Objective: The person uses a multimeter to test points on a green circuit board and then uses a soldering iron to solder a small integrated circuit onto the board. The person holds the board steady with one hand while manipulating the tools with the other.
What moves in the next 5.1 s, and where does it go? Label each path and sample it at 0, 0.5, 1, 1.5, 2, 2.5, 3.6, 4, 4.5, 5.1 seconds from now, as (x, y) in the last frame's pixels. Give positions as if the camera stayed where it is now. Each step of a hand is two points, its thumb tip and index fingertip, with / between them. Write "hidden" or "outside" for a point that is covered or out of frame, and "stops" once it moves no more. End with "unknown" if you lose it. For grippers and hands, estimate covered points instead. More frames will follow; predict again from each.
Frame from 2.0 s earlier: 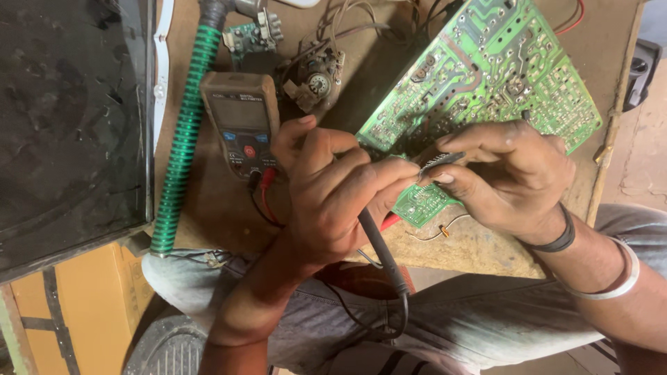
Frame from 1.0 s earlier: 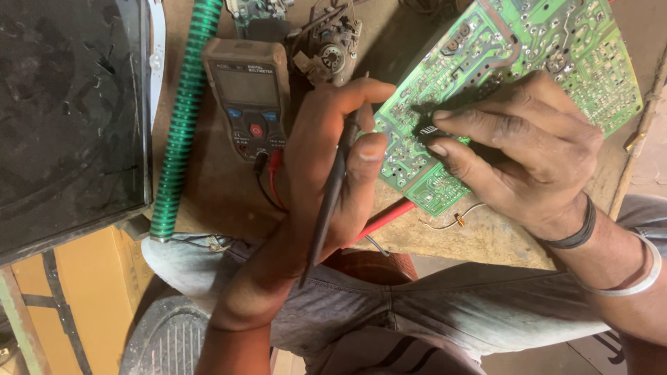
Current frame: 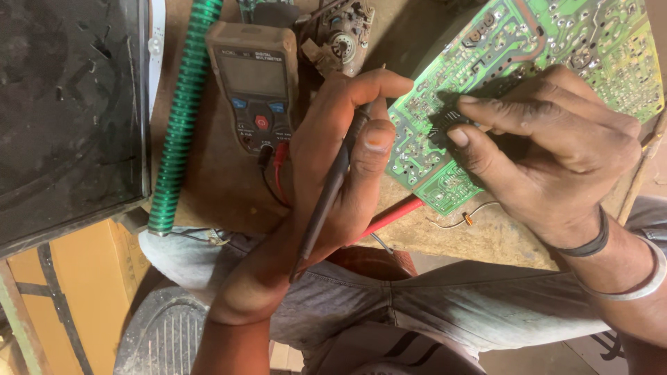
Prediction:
small integrated circuit chip: (456, 116) (441, 130) (435, 132) (433, 137) (499, 119) (500, 128) (446, 134) (448, 135) (443, 144) (446, 147)
right hand: (454, 126)/(469, 104) (437, 141)/(447, 107) (432, 146)/(444, 112) (430, 149)/(440, 115) (494, 126)/(528, 114) (492, 156)/(519, 136) (443, 144)/(457, 120) (447, 143)/(460, 122) (445, 148)/(460, 133) (444, 149)/(462, 138)

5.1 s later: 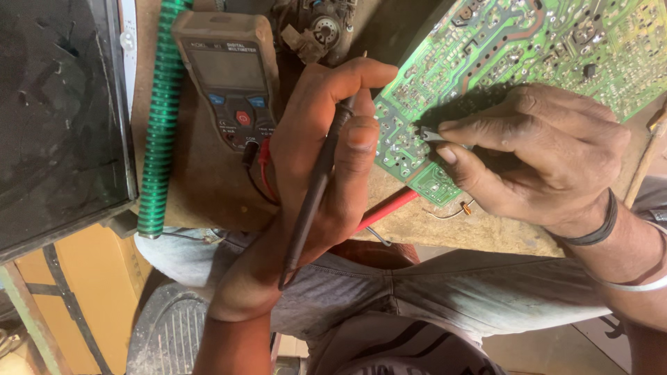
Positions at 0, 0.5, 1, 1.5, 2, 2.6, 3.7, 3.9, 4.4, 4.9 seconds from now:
small integrated circuit chip: (439, 136) (446, 136) (425, 142) (417, 146) (409, 155) (418, 145) stops
right hand: (437, 139)/(455, 126) (450, 138)/(462, 122) (431, 150)/(439, 126) (428, 154)/(434, 133) (420, 165)/(426, 144) (420, 158)/(434, 135) (417, 160)/(434, 140) stops

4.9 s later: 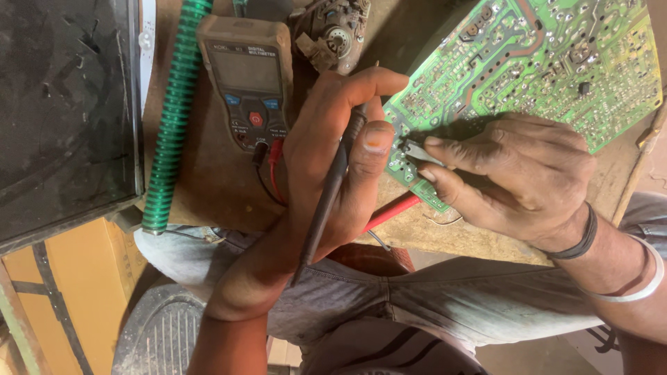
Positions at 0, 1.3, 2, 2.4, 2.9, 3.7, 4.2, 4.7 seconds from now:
black multimeter probe: (335, 174) (334, 175) (337, 175) (335, 177) (336, 178) (337, 178) (330, 177) (307, 174)
small integrated circuit chip: (424, 154) (437, 138) (419, 141) (417, 141) (418, 142) (421, 144) (490, 130) (491, 135)
left hand: (381, 133)/(391, 92) (364, 150)/(387, 71) (369, 148)/(389, 76) (366, 149)/(388, 76) (371, 149)/(387, 76) (371, 149)/(389, 78) (340, 170)/(394, 74) (326, 166)/(355, 92)
right hand: (423, 167)/(439, 145) (440, 149)/(455, 126) (425, 154)/(436, 131) (427, 154)/(434, 134) (425, 154)/(434, 134) (427, 152)/(436, 134) (493, 130)/(532, 124) (488, 140)/(511, 117)

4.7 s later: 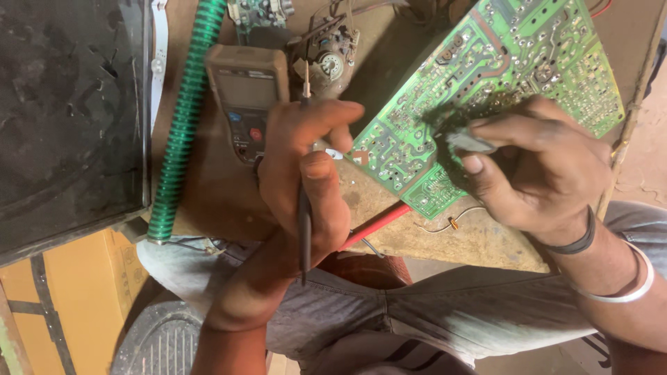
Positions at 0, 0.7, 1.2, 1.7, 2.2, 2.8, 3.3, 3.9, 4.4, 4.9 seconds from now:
black multimeter probe: (305, 177) (364, 171) (364, 170) (367, 172) (369, 171) (373, 174) (373, 175) (372, 175) (375, 175) (382, 171)
small integrated circuit chip: (471, 143) (453, 152) (450, 151) (453, 158) (448, 166) (452, 157) (451, 156) (453, 154) (456, 150) (459, 152)
left hand: (320, 167)/(345, 107) (417, 160)/(420, 147) (416, 160)/(417, 147) (433, 168)/(432, 142) (430, 174)/(427, 155) (433, 169)/(432, 146) (432, 163)/(435, 145) (428, 158)/(433, 142) (425, 155)/(435, 136) (418, 155)/(426, 136)
right hand: (469, 147)/(488, 125) (454, 156)/(467, 130) (441, 165)/(456, 124) (447, 170)/(452, 130) (439, 179)/(447, 138) (445, 172)/(452, 133) (447, 170)/(455, 133) (443, 169)/(454, 130) (450, 166)/(462, 127) (452, 153)/(454, 133)

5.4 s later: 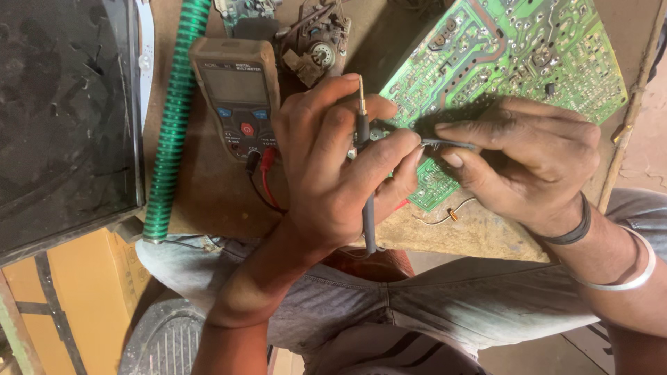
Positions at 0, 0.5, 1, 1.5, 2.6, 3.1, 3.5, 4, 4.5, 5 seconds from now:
black multimeter probe: (366, 167) (369, 164) (358, 165) (360, 167) (328, 170) (326, 176) (329, 187) (342, 152) (329, 183) (328, 185)
small integrated circuit chip: (446, 144) (440, 147) (432, 144) (435, 148) (456, 129) (432, 141) (428, 148) (431, 133) stops
left hand: (414, 146)/(411, 138) (409, 154)/(410, 138) (410, 154)/(408, 142) (405, 151)/(400, 146) (367, 173)/(340, 89) (371, 178)/(342, 116) (385, 197)/(358, 125) (376, 142)/(337, 76) (392, 170)/(363, 112) (392, 181)/(368, 118)
right hand: (441, 145)/(446, 123) (436, 150)/(440, 128) (428, 163)/(440, 136) (428, 170)/(445, 135) (461, 141)/(474, 124) (435, 154)/(443, 140) (432, 162)/(436, 144) (442, 141)/(446, 118) (428, 144)/(440, 117) (427, 148)/(439, 120)

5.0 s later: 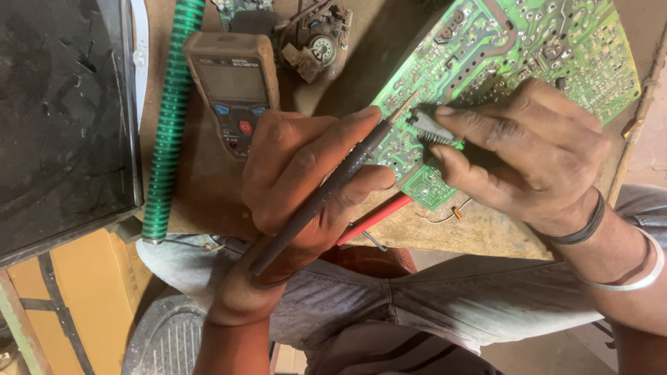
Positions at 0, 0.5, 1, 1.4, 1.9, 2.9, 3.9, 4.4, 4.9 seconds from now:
black multimeter probe: (330, 185) (331, 180) (330, 175) (333, 173) (334, 173) (328, 181) (327, 164) (329, 165) (334, 181)
small integrated circuit chip: (432, 128) (431, 131) (430, 131) (423, 135) (427, 135) (431, 144) (442, 130) (430, 207) (429, 154)
left hand: (396, 181)/(371, 115) (390, 161)/(364, 107) (381, 135)/(367, 95) (384, 135)/(370, 95) (384, 135)/(370, 95) (381, 140)/(371, 99) (376, 134)/(369, 98) (379, 132)/(367, 103) (393, 150)/(380, 121)
right hand: (432, 146)/(445, 117) (431, 147)/(444, 118) (429, 149)/(442, 119) (424, 150)/(438, 120) (431, 145)/(443, 121) (433, 152)/(443, 135) (454, 151)/(468, 125) (450, 220)/(450, 212) (440, 169)/(448, 147)

